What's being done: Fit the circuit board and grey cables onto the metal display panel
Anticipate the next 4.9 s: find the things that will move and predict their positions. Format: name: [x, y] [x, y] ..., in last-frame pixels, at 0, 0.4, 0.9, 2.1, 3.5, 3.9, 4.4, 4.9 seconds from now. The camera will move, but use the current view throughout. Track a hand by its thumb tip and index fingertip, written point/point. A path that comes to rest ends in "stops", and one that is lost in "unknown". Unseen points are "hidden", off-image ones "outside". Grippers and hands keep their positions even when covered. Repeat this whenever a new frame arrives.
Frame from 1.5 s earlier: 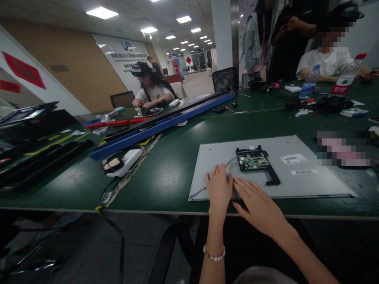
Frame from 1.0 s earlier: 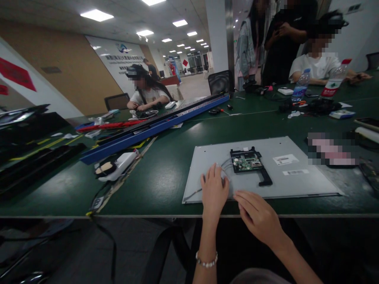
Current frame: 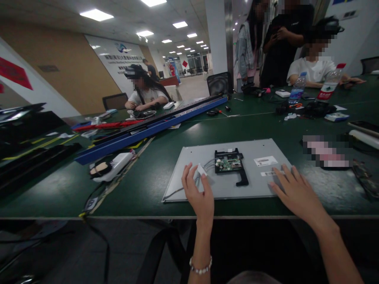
grey metal display panel: [230, 170] [212, 169] [195, 167] [180, 166] [176, 160] stops
circuit board in black bracket with grey cables: [229, 163] [229, 163] [229, 163] [229, 163] [168, 148] [167, 148] [165, 145] [169, 149]
left hand: [203, 176]/[199, 166] [202, 175]/[198, 167] [202, 175]/[198, 167] [200, 176]/[199, 166] [179, 151]/[178, 149] [178, 152]/[173, 149] [170, 147]/[167, 145] [169, 151]/[165, 151]
right hand: [274, 184]/[275, 170] [247, 186]/[250, 168] [222, 191]/[222, 173] [215, 190]/[212, 180] [208, 177]/[212, 162] [208, 177]/[211, 162] unknown

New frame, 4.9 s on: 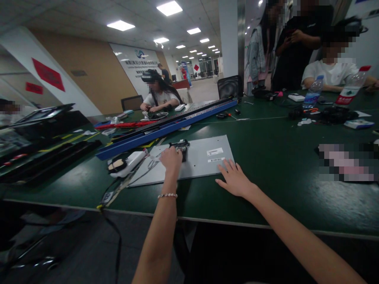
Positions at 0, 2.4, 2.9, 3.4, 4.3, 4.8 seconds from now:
grey metal display panel: [184, 160] [200, 168] [214, 168] [241, 171] [247, 172] [247, 172]
circuit board in black bracket with grey cables: [179, 149] [195, 154] [195, 154] [195, 154] [231, 156] [245, 164]
left hand: [178, 151]/[175, 151] [160, 156]/[160, 156] [170, 154]/[164, 152] [195, 159]/[188, 153] [227, 167]/[227, 148] [242, 177]/[239, 154]

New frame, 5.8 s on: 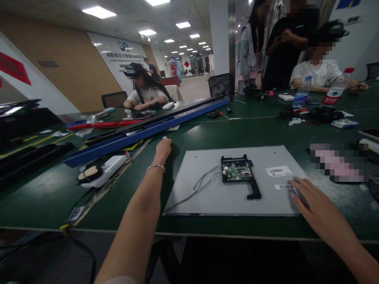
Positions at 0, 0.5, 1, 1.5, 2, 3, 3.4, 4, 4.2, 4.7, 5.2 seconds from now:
circuit board in black bracket with grey cables: [237, 171] [237, 171] [237, 171] [237, 171] [240, 172] [244, 178] stops
long strip of pale tape: [165, 138] hidden hidden hidden hidden hidden hidden hidden [162, 154] stops
small piece of white tape: [170, 143] [170, 143] [170, 144] [170, 142] [171, 141] [172, 142] hidden hidden hidden [242, 154] [248, 160]
left hand: [168, 145]/[172, 143] [162, 151]/[165, 151] [171, 146]/[171, 143] [168, 145]/[171, 144] [168, 144]/[170, 144] [170, 145]/[172, 144] [172, 143]/[172, 144] [170, 142]/[171, 143] [175, 140]/[176, 141] [235, 156]/[238, 156] [243, 163]/[243, 165]
right hand: [292, 198]/[290, 184] [295, 198]/[292, 185] [295, 199]/[291, 184] [296, 199]/[291, 183] [255, 201]/[245, 184] [264, 199]/[253, 181] [261, 201]/[252, 181] stops

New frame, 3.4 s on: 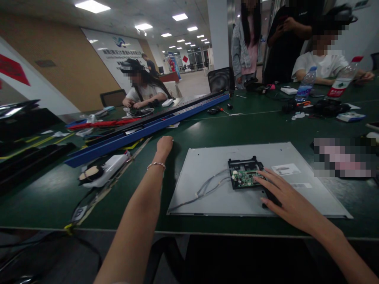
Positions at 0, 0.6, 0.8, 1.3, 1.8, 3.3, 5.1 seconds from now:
long strip of pale tape: hidden hidden [162, 153] [162, 153] [162, 153] [162, 153] [211, 183]
small piece of white tape: hidden hidden hidden [243, 152] [250, 158] [248, 162] [248, 162]
left hand: [172, 141]/[172, 143] [170, 140]/[171, 142] [175, 138]/[176, 139] [237, 153]/[239, 153] [244, 160]/[245, 162] [187, 138]/[191, 135] [209, 174]/[212, 174]
right hand: [264, 199]/[254, 179] [264, 200]/[254, 179] [263, 200]/[254, 179] [263, 200]/[254, 178] [263, 201]/[254, 178] [265, 200]/[256, 179] [228, 213]/[215, 197]

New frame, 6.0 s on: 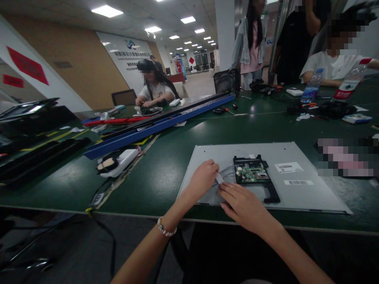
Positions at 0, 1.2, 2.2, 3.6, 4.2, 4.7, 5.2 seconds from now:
grey metal display panel: [252, 174] [252, 174] [248, 173] [193, 167] stops
circuit board in black bracket with grey cables: [251, 171] [251, 171] [251, 171] [186, 164] [181, 152] stops
long strip of pale tape: [220, 179] [222, 183] [158, 170] [158, 170] [158, 170] [157, 161] [173, 132]
left hand: [214, 172]/[219, 176] [220, 185]/[220, 176] [207, 182]/[209, 173] [199, 176]/[194, 162] [195, 157]/[188, 150] [158, 164]/[160, 164] [171, 137]/[175, 135]
right hand: [224, 204]/[217, 194] [236, 218]/[223, 201] [302, 200]/[295, 179] [220, 194]/[218, 174] stops

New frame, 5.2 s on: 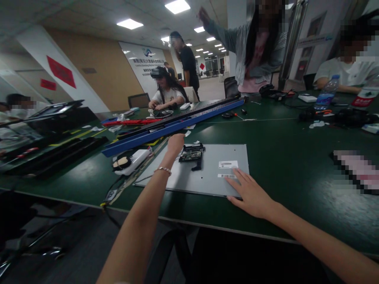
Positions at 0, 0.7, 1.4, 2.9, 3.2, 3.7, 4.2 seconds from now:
grey metal display panel: [200, 168] [203, 169] [214, 174] [259, 182] stops
circuit board in black bracket with grey cables: [191, 155] [191, 155] [191, 155] [191, 155] [247, 163] [247, 156] [250, 150]
left hand: [182, 139]/[185, 137] [163, 156]/[164, 154] [168, 156]/[169, 155] [224, 168]/[217, 152] [238, 151]/[229, 138] [241, 167]/[235, 147] [244, 182]/[244, 153]

